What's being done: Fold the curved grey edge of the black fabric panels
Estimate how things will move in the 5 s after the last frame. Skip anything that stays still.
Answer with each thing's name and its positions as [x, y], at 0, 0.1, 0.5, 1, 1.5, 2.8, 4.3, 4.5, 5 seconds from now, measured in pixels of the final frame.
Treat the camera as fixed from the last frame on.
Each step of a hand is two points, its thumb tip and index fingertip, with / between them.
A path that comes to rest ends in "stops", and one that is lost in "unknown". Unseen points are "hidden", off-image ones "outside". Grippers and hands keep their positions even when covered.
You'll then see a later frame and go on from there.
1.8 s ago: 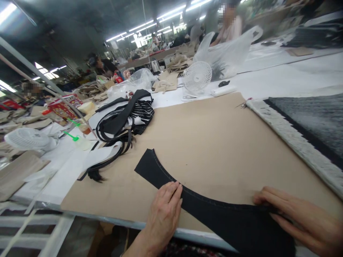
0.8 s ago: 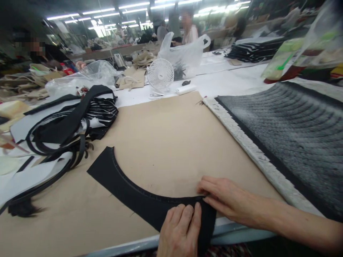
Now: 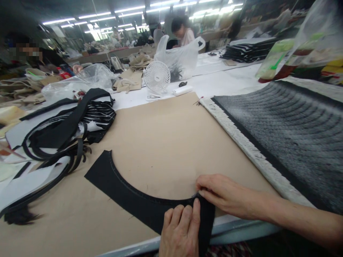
left hand: [193, 221]/[198, 201] [193, 221]/[198, 200] [192, 222]/[199, 201] [190, 222]/[197, 200] [190, 222]/[198, 201] [190, 225]/[197, 201] [203, 224]/[201, 202] [202, 225]/[203, 205] [182, 216]/[191, 200]
right hand: [201, 191]/[203, 198] [202, 192]/[202, 197] [202, 197]/[200, 198] [198, 193]/[204, 198] [199, 192]/[203, 196] [203, 194]/[201, 197] [206, 193]/[202, 199] [209, 202]/[202, 199] [205, 200]/[202, 200]

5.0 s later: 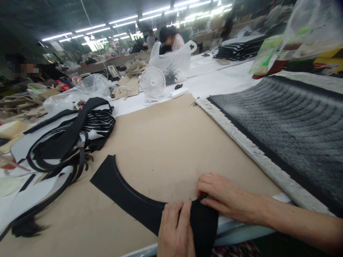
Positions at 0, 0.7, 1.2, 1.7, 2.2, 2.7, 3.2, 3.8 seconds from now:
left hand: [183, 217]/[190, 201] [183, 217]/[190, 200] [183, 216]/[190, 198] [186, 219]/[193, 200] [190, 217]/[196, 198] [194, 219]/[197, 199] [198, 220]/[198, 199] [198, 219]/[200, 199]
right hand: [205, 199]/[201, 200] [208, 195]/[206, 205] [211, 197]/[203, 203] [212, 203]/[205, 203] [214, 206]/[204, 202] [216, 203]/[206, 201] [213, 202]/[203, 202] [216, 201]/[206, 201]

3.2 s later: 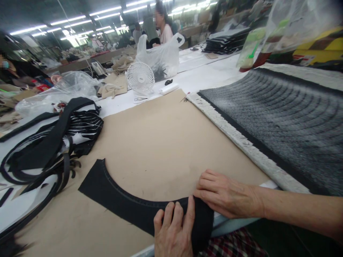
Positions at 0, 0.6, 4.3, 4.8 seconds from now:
black curved fabric panel with black trim: [146, 215] [146, 213] [111, 197] [133, 134]
left hand: [191, 219]/[191, 197] [191, 218]/[193, 197] [107, 167]/[104, 155] [140, 151]/[139, 137]

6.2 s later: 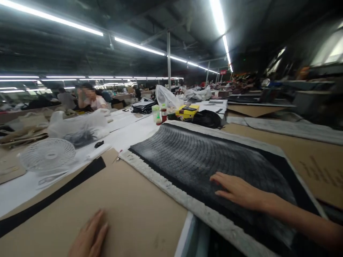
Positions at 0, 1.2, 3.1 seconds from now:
black curved fabric panel with grey edge: [279, 171] [338, 201] [206, 116]
left hand: [114, 219]/[115, 206] outside/[307, 250] [148, 178]/[144, 155]
right hand: [217, 189]/[211, 184] [314, 249]/[311, 244] [134, 75]/[136, 75]

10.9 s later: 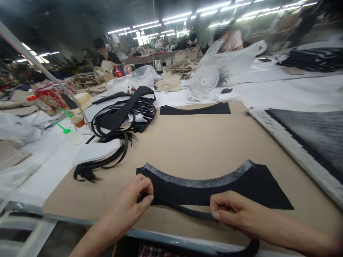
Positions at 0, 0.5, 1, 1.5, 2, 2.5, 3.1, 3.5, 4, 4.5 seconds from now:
narrow black fabric strip: [196, 213] [207, 219] [212, 216] [206, 199] [208, 189] [205, 187] [203, 183] stops
left hand: [149, 195]/[150, 196] [196, 220]/[201, 228] [201, 215]/[201, 221] [195, 192]/[195, 200] [199, 185]/[199, 188] [197, 184]/[196, 189] [194, 180]/[195, 184] stops
right hand: [217, 220]/[222, 221] [221, 222]/[224, 228] [220, 220]/[225, 219] [217, 197]/[222, 205] [219, 186]/[222, 194] [217, 185]/[219, 192] [214, 181]/[216, 188] stops

